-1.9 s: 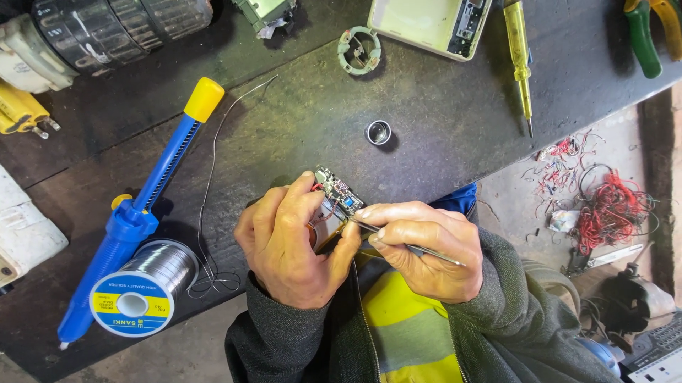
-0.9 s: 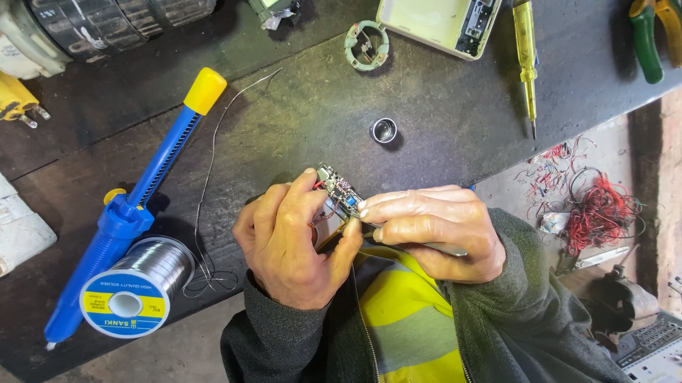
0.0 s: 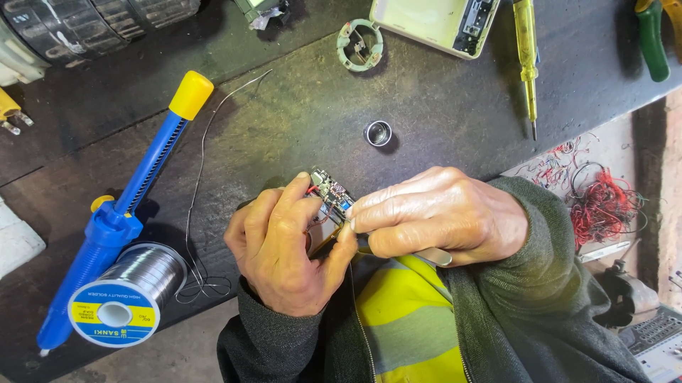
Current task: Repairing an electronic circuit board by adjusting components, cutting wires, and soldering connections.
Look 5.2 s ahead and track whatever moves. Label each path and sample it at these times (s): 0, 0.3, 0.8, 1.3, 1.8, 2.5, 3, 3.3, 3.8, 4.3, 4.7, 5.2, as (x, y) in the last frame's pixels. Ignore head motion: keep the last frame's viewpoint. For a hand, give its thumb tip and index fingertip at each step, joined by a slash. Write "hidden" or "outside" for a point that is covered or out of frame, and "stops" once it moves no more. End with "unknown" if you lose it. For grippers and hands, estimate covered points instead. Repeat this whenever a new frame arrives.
metal tweezers: (410, 249) (402, 244) (376, 253) (475, 208) (426, 230) (413, 239) (414, 247) (417, 245) (410, 245) (416, 239) (436, 227) (430, 226)
left hand: (350, 214)/(318, 203) (353, 214)/(316, 200) (347, 213)/(316, 201) (354, 214)/(321, 202) (352, 216)/(318, 206) (348, 215)/(319, 204) (347, 214)/(320, 203) (342, 208)/(332, 224) (345, 212)/(339, 220) (346, 211)/(341, 216) stops
right hand: (416, 257)/(375, 248) (408, 253)/(374, 250) (385, 251)/(385, 256) (422, 213)/(428, 222) (375, 239)/(387, 225) (369, 242)/(372, 234) (401, 256)/(372, 240) (402, 249)/(375, 238) (396, 240)/(376, 238) (413, 241)/(379, 236) (414, 238)/(392, 230) (410, 232)/(385, 227)

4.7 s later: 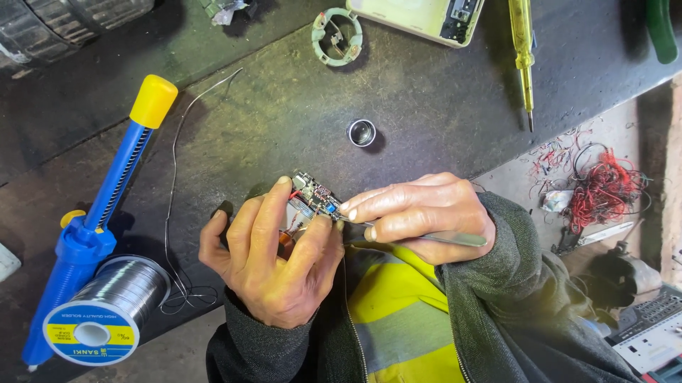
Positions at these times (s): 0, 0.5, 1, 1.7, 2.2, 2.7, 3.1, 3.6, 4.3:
metal tweezers: (421, 234) (414, 234) (414, 230) (416, 246) (387, 271) (441, 245) (482, 96) (462, 111) (462, 111)
green and yellow pliers: (663, 17) (663, 17) (663, 17) (663, 17) (663, 17) (663, 17) (663, 17) outside outside
left hand: (331, 213)/(326, 219) (331, 212)/(326, 221) (332, 214)/(325, 220) (335, 215)/(327, 221) (339, 224)/(325, 222) (336, 218)/(324, 220) (348, 237)/(306, 230) (365, 237)/(321, 235) (330, 235)/(295, 245)
right hand: (397, 248)/(374, 239) (392, 242)/(366, 235) (392, 242)/(367, 236) (393, 248)/(362, 242) (372, 267)/(356, 253) (429, 262)/(366, 243) (453, 148)/(483, 170) (630, 13)/outside outside

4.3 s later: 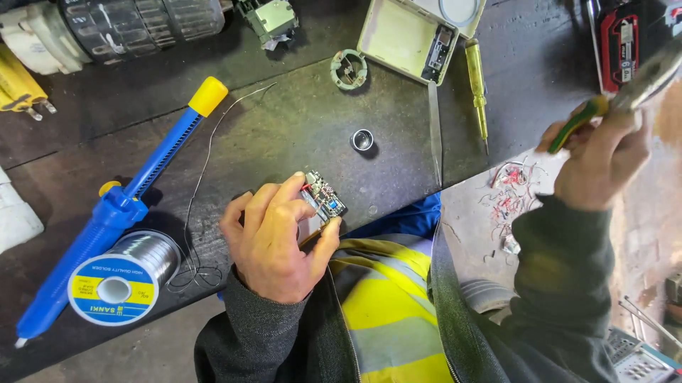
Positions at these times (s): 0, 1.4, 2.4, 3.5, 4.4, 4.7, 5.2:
green and yellow pliers: (607, 104) (413, 211) (412, 210) (411, 209) (403, 184) (403, 183) (446, 183)
right hand: (629, 110)/(584, 118) (411, 207)/(440, 210) (419, 193)/(439, 205) (418, 197)/(440, 207) (421, 162)/(434, 159) (415, 173)/(412, 148) (436, 179)/(464, 168)

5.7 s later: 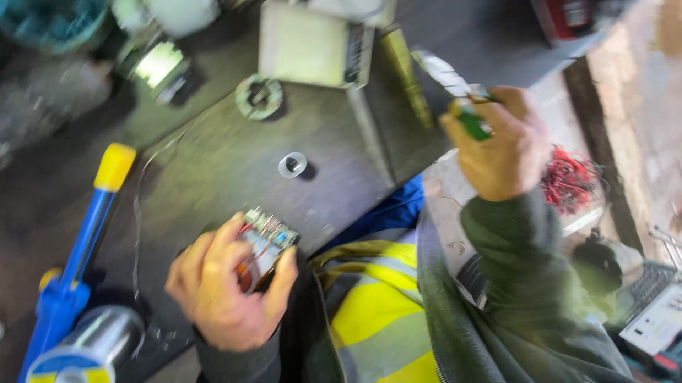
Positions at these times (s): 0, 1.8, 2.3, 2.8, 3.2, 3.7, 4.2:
red-handled scissors: hidden outside outside (415, 290) (313, 353) (285, 336) (291, 340)
right hand: (449, 113)/(468, 104) outside outside (450, 281)/(431, 271) (382, 364)/(368, 332) (367, 354)/(343, 328) (352, 329)/(337, 300)

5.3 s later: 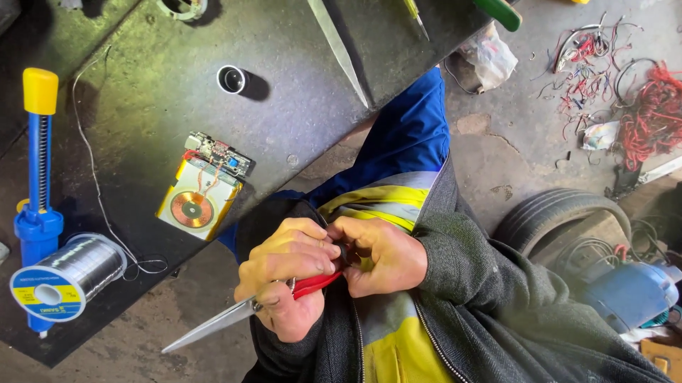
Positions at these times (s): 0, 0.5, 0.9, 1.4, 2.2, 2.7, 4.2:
red-handled scissors: (272, 298) (299, 264) (358, 239) (326, 229) (317, 218) stops
left hand: (267, 293)/(321, 271) (313, 256)/(359, 246) (377, 253)/(385, 213) (225, 190)/(139, 168) (230, 175)/(154, 152) stops
right hand: (349, 272)/(332, 252) (378, 274)/(336, 232) (414, 306)/(342, 288) (325, 250)/(327, 241) (315, 242)/(319, 232) (315, 239)/(321, 227) (312, 236)/(320, 213)

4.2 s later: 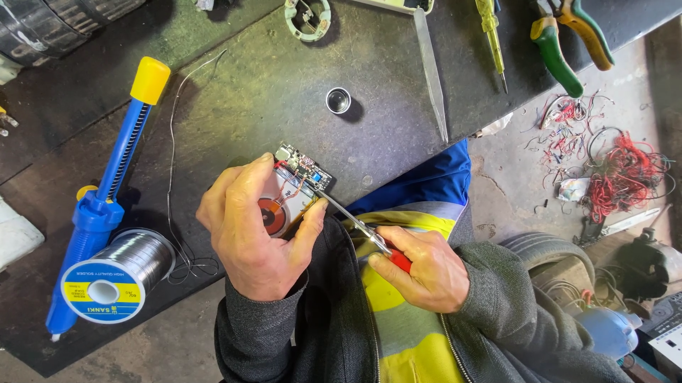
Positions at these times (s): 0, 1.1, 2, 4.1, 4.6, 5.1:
red-handled scissors: (377, 242) (376, 241) outside hidden hidden hidden
wooden-handled soldering iron: hidden hidden hidden hidden (537, 147) outside
left hand: (322, 195)/(266, 165) (323, 196)/(267, 164) (350, 203)/(283, 165) unknown
right hand: (372, 259)/(375, 236) (370, 257)/(377, 245) outside (545, 139)/(556, 135) (511, 143)/(512, 151) (620, 141)/(634, 143)

